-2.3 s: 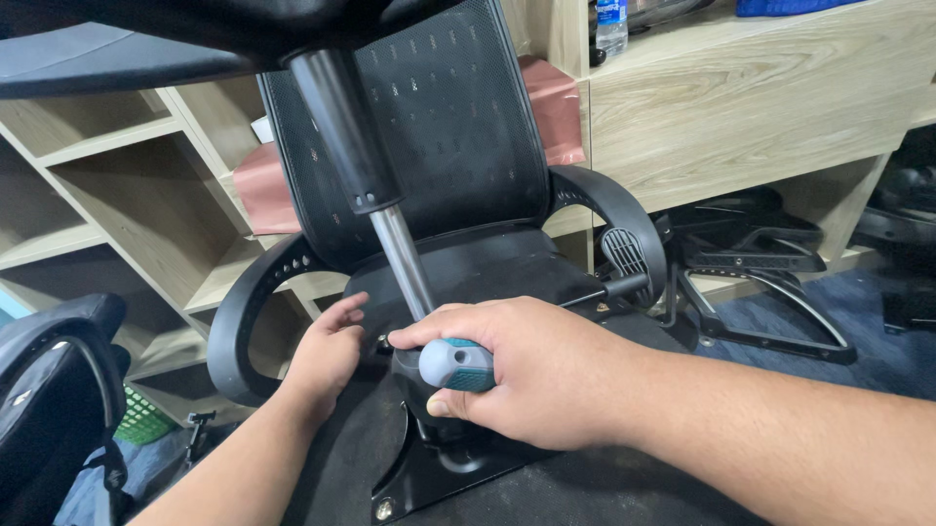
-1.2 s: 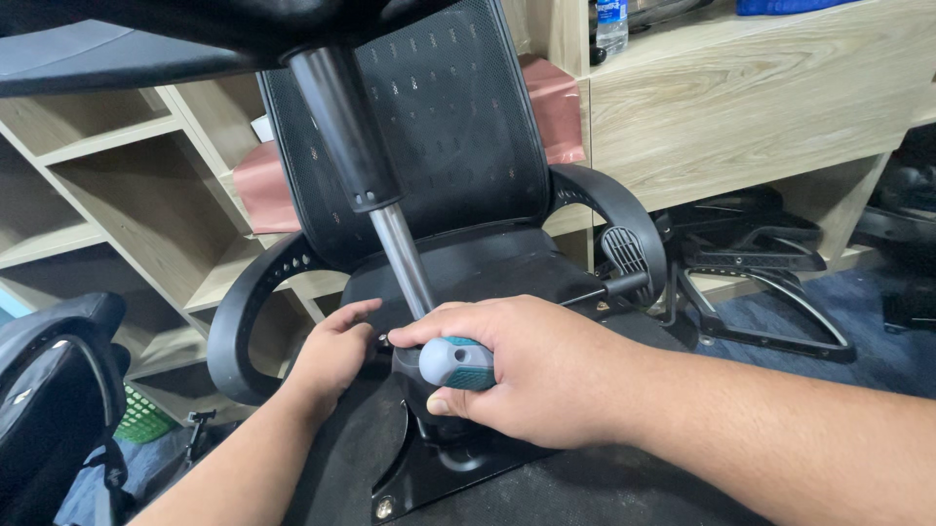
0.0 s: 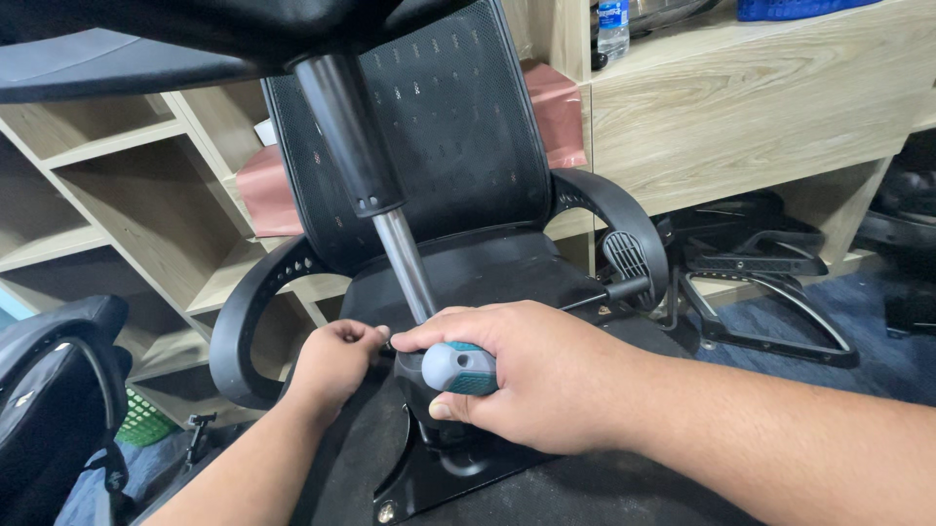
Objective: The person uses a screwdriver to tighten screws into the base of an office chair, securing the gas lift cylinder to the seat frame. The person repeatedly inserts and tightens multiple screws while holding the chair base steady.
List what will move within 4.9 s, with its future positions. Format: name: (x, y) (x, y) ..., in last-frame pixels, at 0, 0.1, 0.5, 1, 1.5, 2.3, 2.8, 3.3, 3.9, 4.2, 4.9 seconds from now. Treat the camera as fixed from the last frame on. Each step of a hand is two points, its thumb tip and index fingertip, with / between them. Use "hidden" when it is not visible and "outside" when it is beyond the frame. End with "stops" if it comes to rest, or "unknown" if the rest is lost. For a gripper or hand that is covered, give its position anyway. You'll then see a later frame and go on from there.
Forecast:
left hand: (380, 335)/(380, 341) (380, 339)/(382, 344) (380, 341)/(380, 348) (379, 333)/(386, 332) (384, 333)/(382, 339) (370, 334)/(387, 339) (376, 329)/(383, 329) (379, 333)/(386, 334) (379, 316)/(387, 342) stops

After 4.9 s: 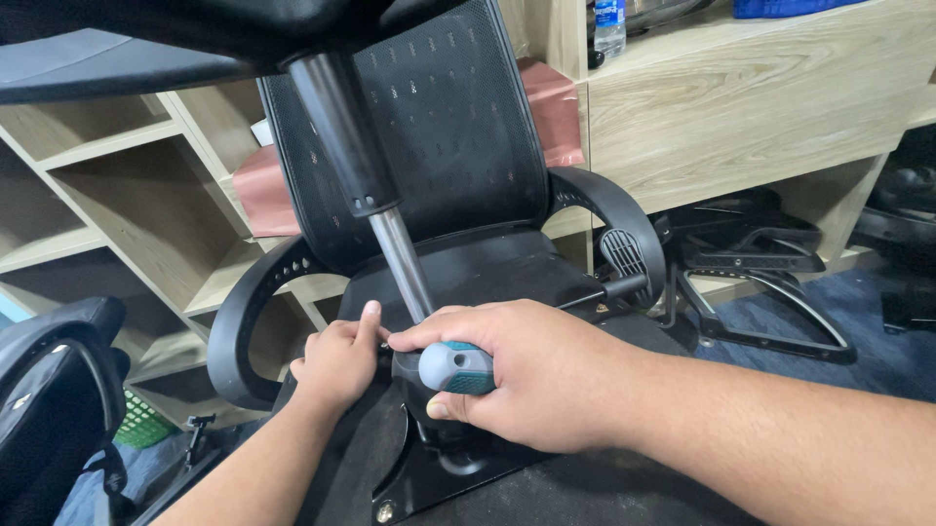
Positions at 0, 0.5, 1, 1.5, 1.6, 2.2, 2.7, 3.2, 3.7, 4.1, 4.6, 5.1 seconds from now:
left hand: (377, 310)/(387, 340) (381, 308)/(385, 345) (377, 308)/(385, 341) (378, 308)/(385, 343) (376, 307)/(385, 333) (374, 305)/(387, 345) (377, 310)/(383, 342) (372, 303)/(387, 333) (390, 339)/(373, 348) (390, 330)/(390, 337) (388, 334)/(371, 344) (389, 337)/(370, 349)

